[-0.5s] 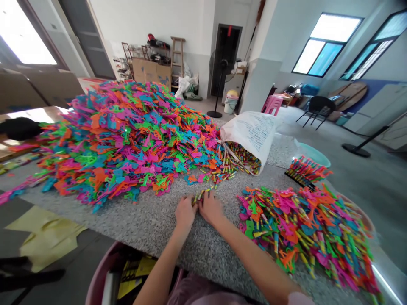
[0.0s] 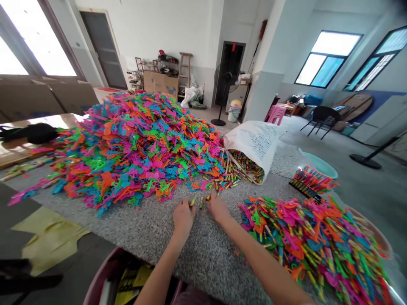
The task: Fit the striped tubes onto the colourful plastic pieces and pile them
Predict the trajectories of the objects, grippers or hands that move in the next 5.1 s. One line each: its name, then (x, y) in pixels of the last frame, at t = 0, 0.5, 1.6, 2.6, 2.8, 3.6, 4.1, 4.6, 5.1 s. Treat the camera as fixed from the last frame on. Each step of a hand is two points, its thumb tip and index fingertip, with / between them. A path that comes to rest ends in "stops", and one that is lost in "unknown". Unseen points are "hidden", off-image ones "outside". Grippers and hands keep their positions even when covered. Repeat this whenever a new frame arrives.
bunch of striped tubes: (201, 202) (199, 203) (214, 202) (227, 203) (249, 215) (286, 261) (348, 237) (252, 232) (298, 252)
green plastic piece: hidden hidden hidden (203, 176) (220, 198) (257, 227) hidden hidden hidden
pink plastic piece: hidden hidden hidden (205, 187) (229, 205) (265, 235) hidden hidden hidden
orange plastic piece: hidden hidden hidden hidden hidden hidden hidden (216, 202) (257, 227)
blue plastic piece: hidden hidden hidden hidden hidden hidden hidden (217, 208) (267, 240)
left hand: (194, 207)/(193, 205) (198, 208)/(199, 206) (208, 207)/(210, 202) (210, 182)/(209, 184) (228, 206)/(226, 204) (269, 236)/(267, 233) (219, 200)/(218, 193) (219, 205)/(215, 205) (267, 240)/(261, 232)
right hand: (213, 203)/(210, 198) (211, 202)/(206, 200) (210, 198)/(209, 199) (221, 204)/(220, 202) (240, 214)/(238, 208) (278, 255)/(274, 244) (329, 227)/(329, 223) (245, 233)/(245, 230) (284, 244)/(280, 238)

